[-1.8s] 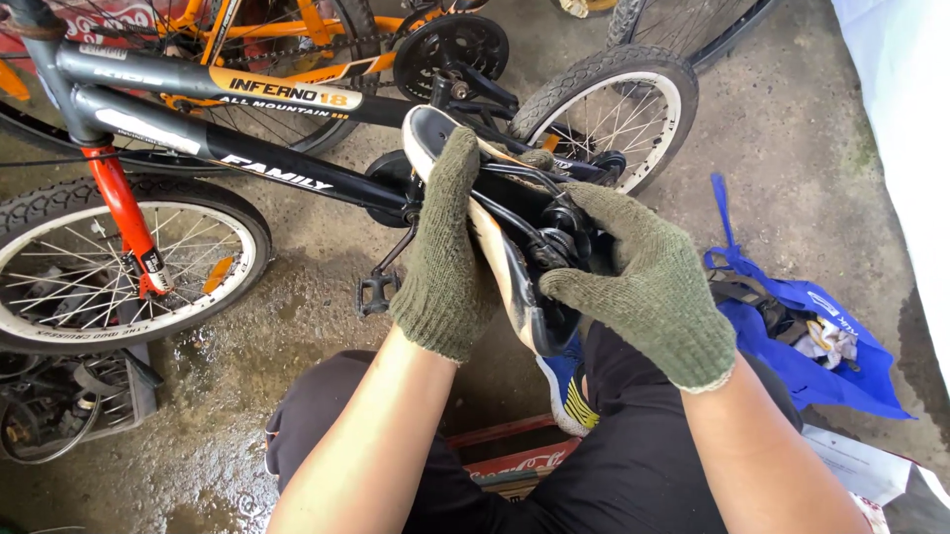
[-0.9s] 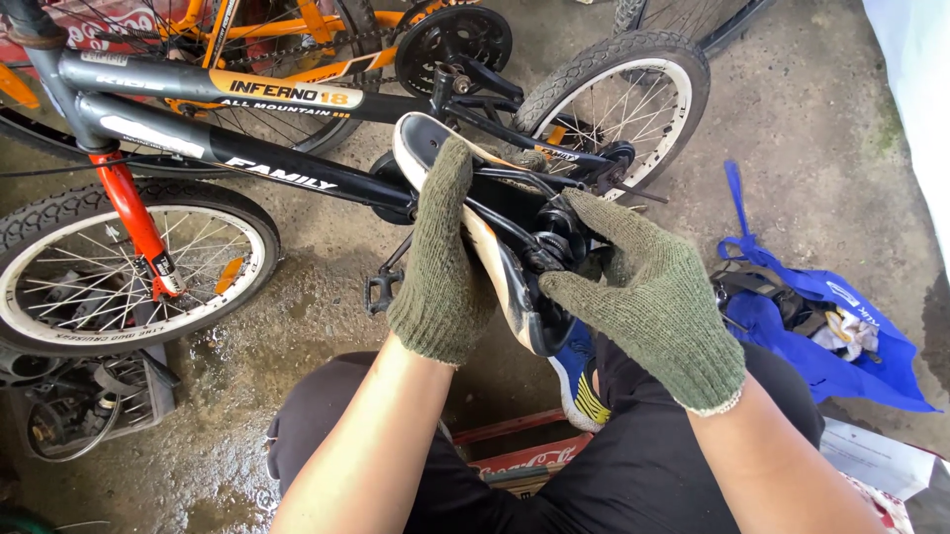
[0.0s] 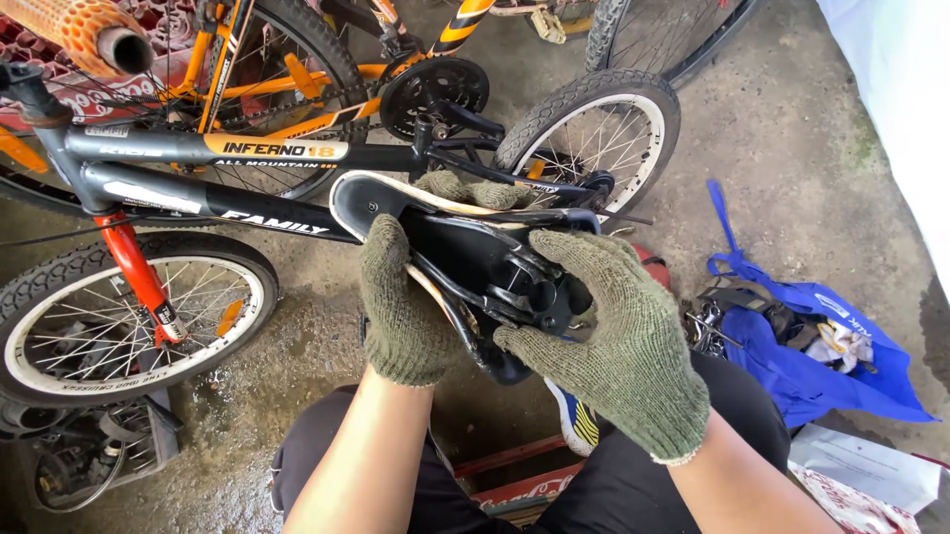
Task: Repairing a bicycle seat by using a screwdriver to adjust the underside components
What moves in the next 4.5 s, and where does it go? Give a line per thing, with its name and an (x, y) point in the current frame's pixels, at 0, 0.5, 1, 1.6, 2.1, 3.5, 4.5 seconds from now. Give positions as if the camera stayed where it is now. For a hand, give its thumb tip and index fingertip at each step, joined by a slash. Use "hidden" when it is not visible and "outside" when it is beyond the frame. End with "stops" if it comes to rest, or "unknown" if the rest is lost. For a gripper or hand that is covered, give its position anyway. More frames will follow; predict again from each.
black bicycle saddle: (468, 260) (466, 263) (465, 265) (469, 274) (467, 281) (504, 435) (496, 433)
left hand: (388, 230)/(440, 184) (391, 225)/(425, 195) (383, 231)/(420, 199) (386, 236)/(425, 201) (385, 237)/(425, 203) (478, 502)/(477, 427) (490, 510)/(469, 401)
right hand: (511, 341)/(541, 242) (509, 339)/(544, 243) (506, 337)/(538, 242) (511, 344)/(533, 248) (513, 340)/(529, 244) (523, 492)/(500, 414) (513, 482)/(492, 405)

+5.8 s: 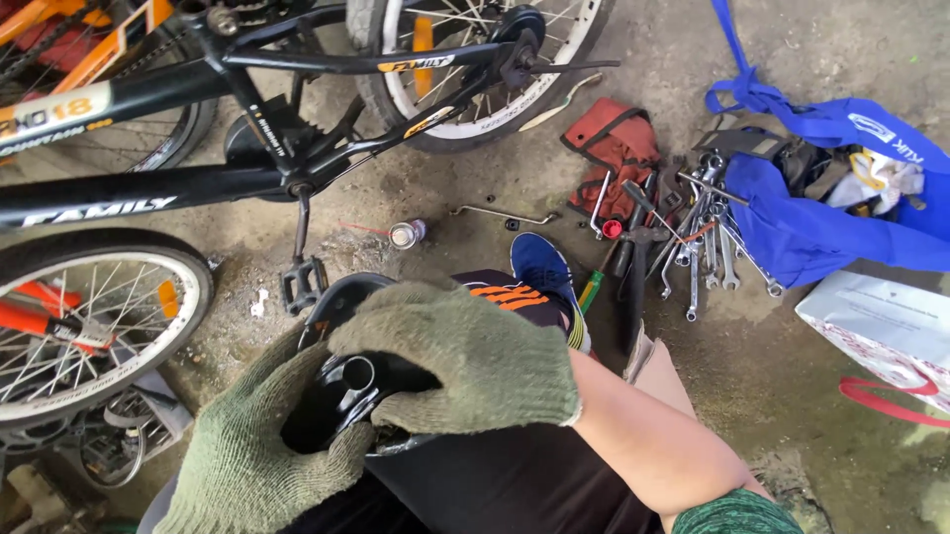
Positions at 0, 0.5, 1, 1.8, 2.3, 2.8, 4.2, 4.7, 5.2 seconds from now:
black bicycle saddle: (353, 363) (348, 347) (333, 304) (322, 300) (323, 367) (334, 360) (306, 399) (327, 370) (317, 386)
small dark screwdriver tool: hidden hidden hidden (445, 363) (325, 507) (391, 432) (382, 448) (414, 403) (413, 406)
right hand: (391, 426)/(351, 333) (568, 239)/(573, 227) (571, 247)/(578, 241) (445, 371)/(446, 342) (335, 529)/(322, 494) (372, 465)/(390, 414) (366, 464)/(385, 414) (387, 435)/(411, 379) (388, 432)/(404, 371)

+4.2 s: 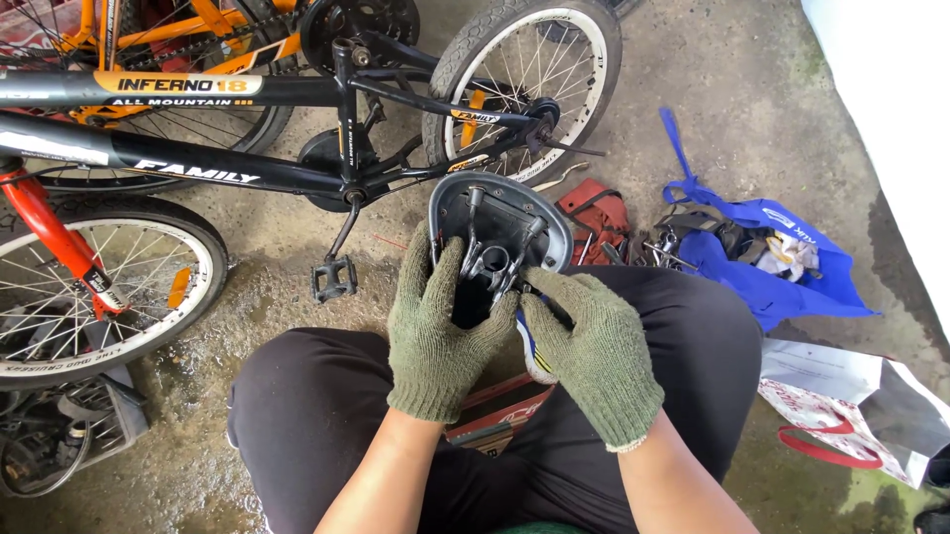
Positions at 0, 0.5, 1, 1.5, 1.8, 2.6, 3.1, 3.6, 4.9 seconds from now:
left hand: (507, 297)/(453, 234) (512, 291)/(461, 235) (512, 288)/(471, 234) (510, 292)/(471, 237) (511, 290)/(477, 237) (509, 289)/(455, 225) (504, 289)/(465, 239) (507, 291)/(460, 233) (517, 300)/(469, 239)

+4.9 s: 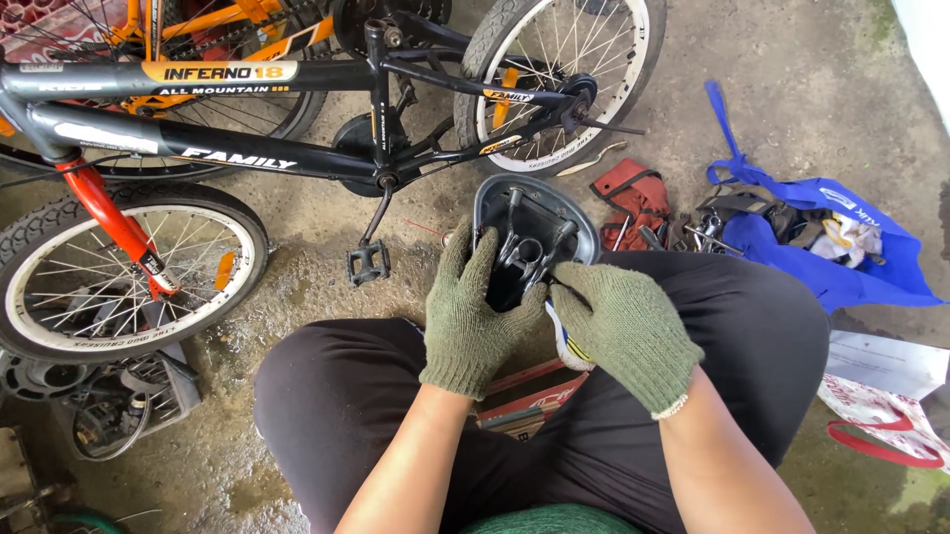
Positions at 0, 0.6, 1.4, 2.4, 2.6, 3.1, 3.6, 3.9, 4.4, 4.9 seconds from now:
black bicycle saddle: (530, 239) (524, 233) (526, 234) (470, 102) (471, 96) (471, 97) (473, 106) stops
small dark screwdriver tool: (552, 277) (548, 274) (548, 276) (520, 164) (519, 158) (513, 161) stops
left hand: (539, 289)/(491, 228) (532, 286)/(487, 225) (530, 285)/(489, 230) (486, 176)/(425, 93) (485, 179)/(427, 91) (487, 178)/(429, 95) stops
right hand: (555, 296)/(551, 277) (555, 284)/(554, 268) (557, 296)/(559, 269) (507, 188)/(512, 156) (520, 186)/(510, 152) (519, 193)/(509, 150) (524, 195)/(515, 162) (514, 193)/(513, 151) (505, 177)/(507, 146) (515, 186)/(505, 151)

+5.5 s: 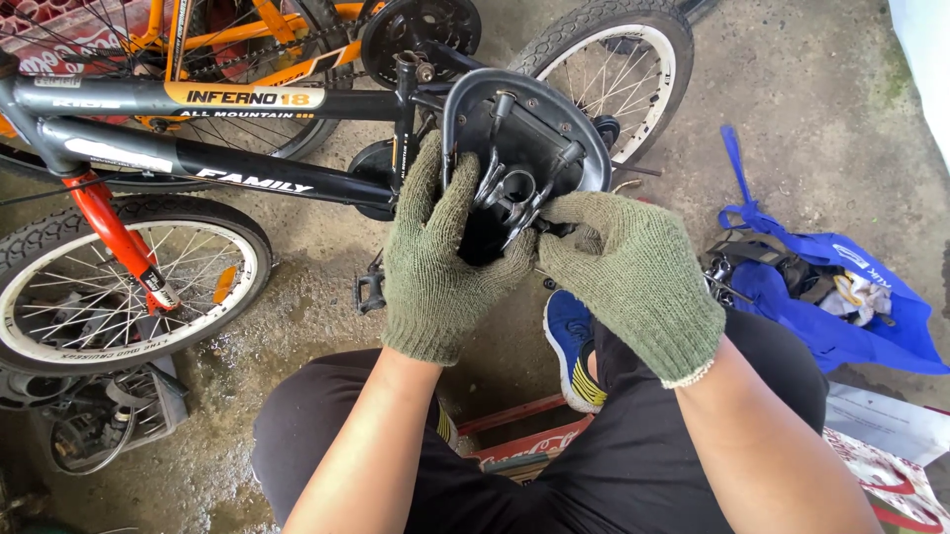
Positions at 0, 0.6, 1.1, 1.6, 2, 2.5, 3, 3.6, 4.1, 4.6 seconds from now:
right hand: (550, 256)/(555, 216) (556, 254)/(561, 216) (556, 249)/(557, 216) (560, 238)/(565, 200) (554, 241)/(564, 203) (558, 235)/(567, 200) (553, 240)/(568, 204) (552, 232)/(560, 201) (552, 232)/(562, 198) (556, 231)/(565, 194)

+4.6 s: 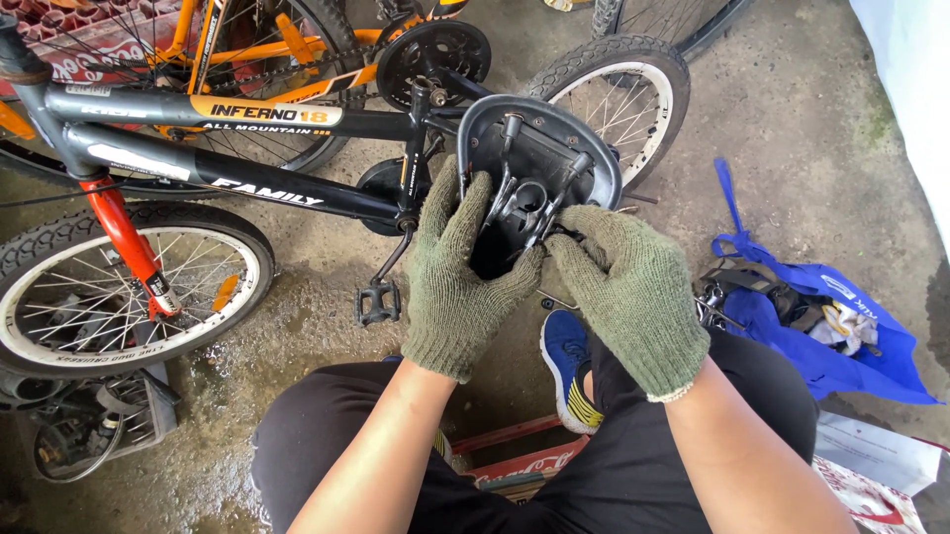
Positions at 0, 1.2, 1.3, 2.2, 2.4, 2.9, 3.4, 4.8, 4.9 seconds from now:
black bicycle saddle: (530, 181) (464, 405) stops
small dark screwdriver tool: (564, 231) (511, 404) (508, 405) (505, 405) (503, 405) (502, 403) (500, 403) hidden hidden
left hand: (531, 255)/(486, 174) (434, 440)/(429, 415) (434, 437)/(427, 423) (435, 431)/(428, 416) stops
right hand: (561, 250)/(571, 215) (516, 423)/(508, 393) (511, 423)/(503, 394) (500, 420)/(501, 390) (503, 421)/(497, 391) (500, 413)/(499, 379) (500, 417)/(494, 392) (507, 421)/(500, 390) (506, 422)/(500, 392)

